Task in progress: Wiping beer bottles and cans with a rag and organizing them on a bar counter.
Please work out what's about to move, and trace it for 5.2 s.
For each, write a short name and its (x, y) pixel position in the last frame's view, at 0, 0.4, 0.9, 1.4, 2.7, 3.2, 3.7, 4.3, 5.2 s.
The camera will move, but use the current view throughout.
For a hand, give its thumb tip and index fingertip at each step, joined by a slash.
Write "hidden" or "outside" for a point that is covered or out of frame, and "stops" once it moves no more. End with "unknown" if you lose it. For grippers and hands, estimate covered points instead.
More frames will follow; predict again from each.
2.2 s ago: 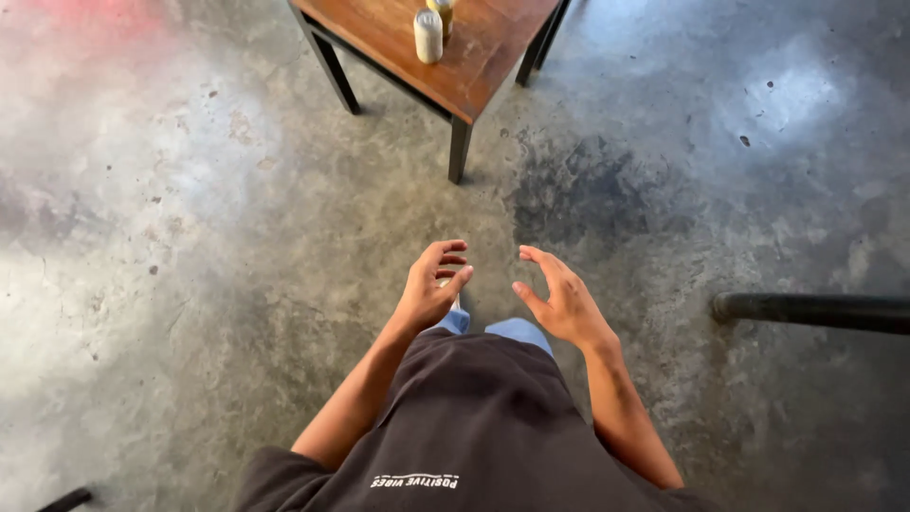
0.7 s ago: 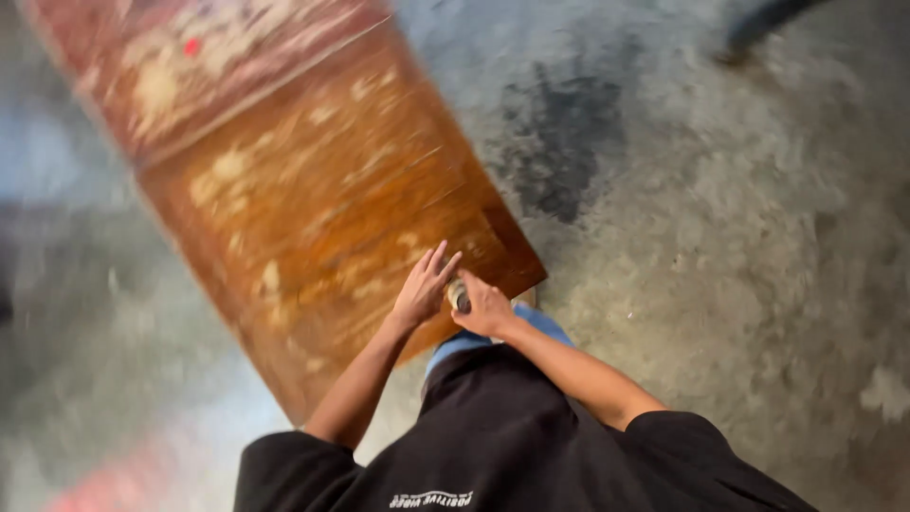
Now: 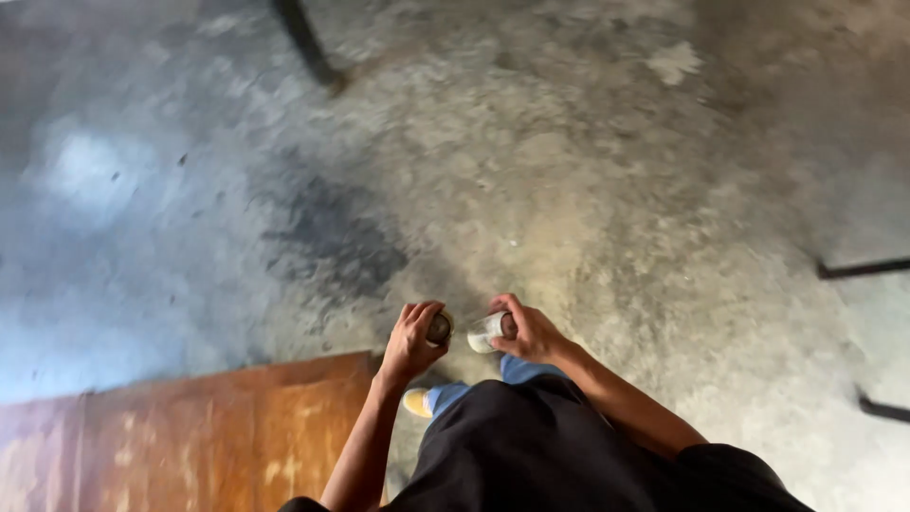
white beer can: (491, 331) (648, 295) (787, 248) (820, 185) outside outside outside outside outside
gold beer can: (438, 329) (609, 270) (748, 201) (775, 118) outside outside outside stops
left hand: (446, 350)/(445, 307) (582, 307)/(597, 263) (694, 245)/(722, 208) (721, 170)/(756, 136) outside outside outside outside outside
right hand: (495, 347)/(496, 307) (618, 325)/(640, 292) (720, 286)/(766, 264) (749, 230)/(794, 220) outside outside outside outside outside

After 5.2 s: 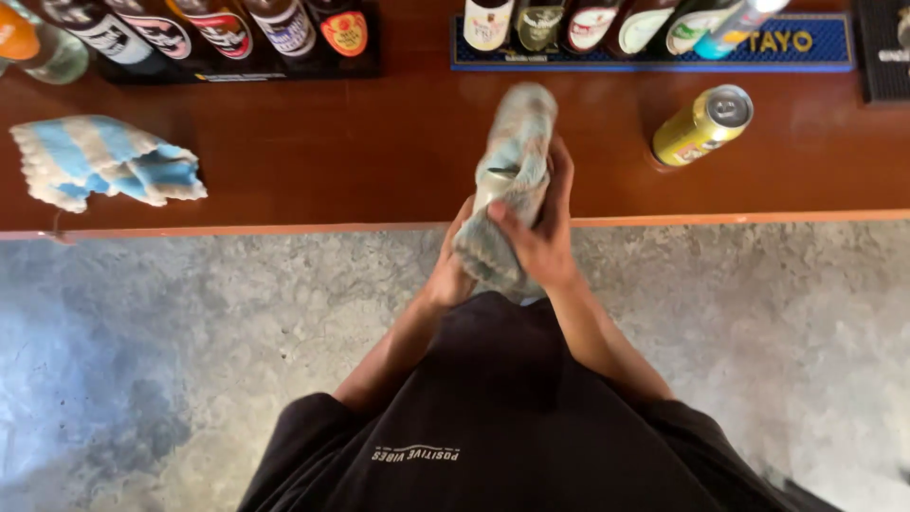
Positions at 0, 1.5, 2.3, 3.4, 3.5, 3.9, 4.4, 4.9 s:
white beer can: (498, 188) (542, 264) (663, 288) (866, 221) (875, 211) (868, 185) outside (853, 8)
stained pale blue rag: (512, 192) (530, 265) (600, 269) (754, 225) (772, 222) (806, 181) (813, 190) (813, 190)
left hand: (472, 218)/(498, 189) (478, 284)/(494, 265) (541, 265)/(603, 244) (721, 255)/(716, 227) (733, 253)/(711, 229) (707, 212)/(741, 187) (761, 147)/(710, 126) (733, 188)/(715, 157)
right hand: (483, 210)/(535, 142) (538, 308)/(532, 270) (585, 337)/(593, 250) (753, 264)/(749, 262) (757, 274)/(747, 262) (792, 221)/(823, 148) (756, 136)/(801, 69) (733, 75)/(778, 12)

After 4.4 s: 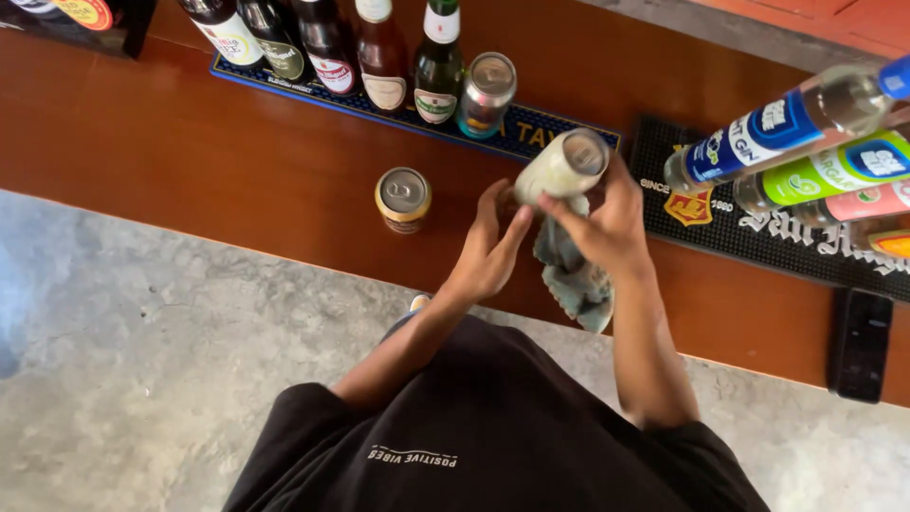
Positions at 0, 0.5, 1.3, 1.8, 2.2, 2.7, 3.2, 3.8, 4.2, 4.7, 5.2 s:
white beer can: (562, 169) (542, 105) (467, 149) stops
gold beer can: (404, 201) (404, 201) (404, 201) (393, 223) (630, 312) outside outside outside outside outside outside
stained pale blue rag: (574, 270) (574, 270) (548, 248) (538, 223) (613, 286) (648, 479) outside outside outside outside (436, 469)
left hand: (530, 213)/(510, 184) (513, 247)/(508, 214) (414, 207)/(349, 209) (451, 224)/(398, 190) (598, 334)/(567, 251) (641, 476)/(657, 409) outside outside/(590, 468) outside/(502, 448) outside/(470, 480) (416, 500)/(425, 452)
right hand: (528, 202)/(572, 146) (534, 139)/(569, 89) (530, 258)/(562, 205) (569, 225)/(566, 211) (639, 330)/(611, 280) outside/(676, 458) outside (604, 492)/(639, 465) (486, 497)/(562, 434) (558, 460)/(542, 434) (463, 414)/(483, 376)

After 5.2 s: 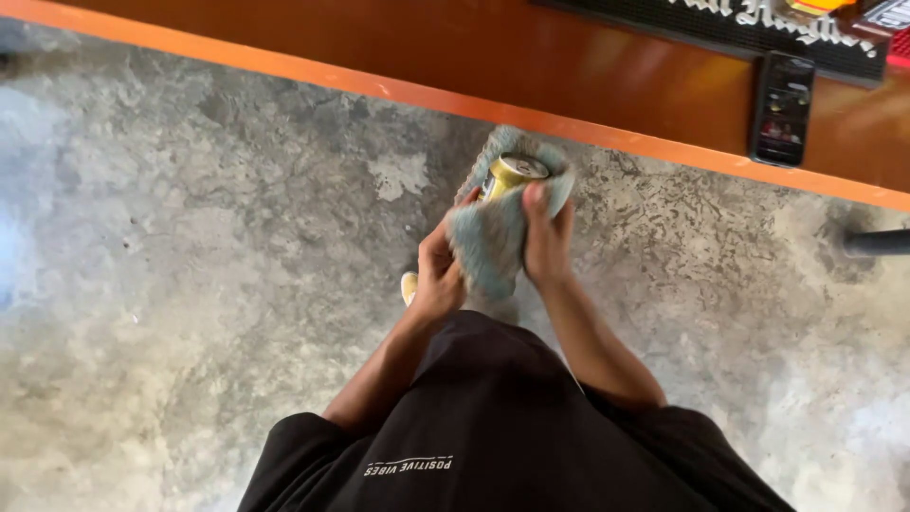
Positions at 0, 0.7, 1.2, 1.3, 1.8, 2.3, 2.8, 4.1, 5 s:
gold beer can: (513, 182) (515, 175) (590, 125) (592, 110) (586, 53) (557, 56) (533, 75) (631, 14) outside
stained pale blue rag: (500, 228) (513, 201) (582, 163) (586, 147) (582, 89) (555, 101) (527, 116) (643, 66) (638, 91)
left hand: (486, 247)/(490, 212) (469, 215)/(489, 205) (572, 183)/(553, 130) (575, 169)/(556, 117) (555, 135)/(555, 67) (524, 82)/(531, 57) (506, 137)/(516, 76) (640, 77)/(625, 8) (639, 44)/outside
right hand: (521, 183)/(533, 168) (524, 206)/(531, 182) (566, 137)/(587, 107) (575, 109)/(586, 91) (573, 67)/(590, 52) (534, 104)/(604, 44) (539, 72)/(540, 82) (670, 15)/(628, 31) (649, 54)/(645, 39)

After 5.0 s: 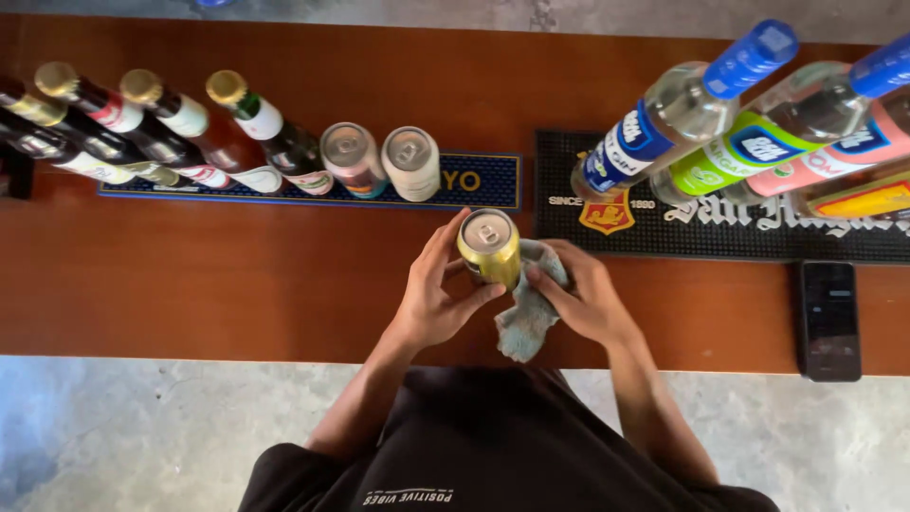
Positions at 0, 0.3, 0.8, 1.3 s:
gold beer can: (489, 249) (490, 238) (490, 191) (467, 182)
stained pale blue rag: (529, 302) (507, 299) stops
left hand: (506, 291)/(470, 212) (494, 289)/(469, 208) (478, 279)/(445, 221) (486, 283)/(461, 218)
right hand: (527, 276)/(525, 253) (481, 288)/(508, 208) (466, 233)/(495, 173) (471, 217)/(465, 155)

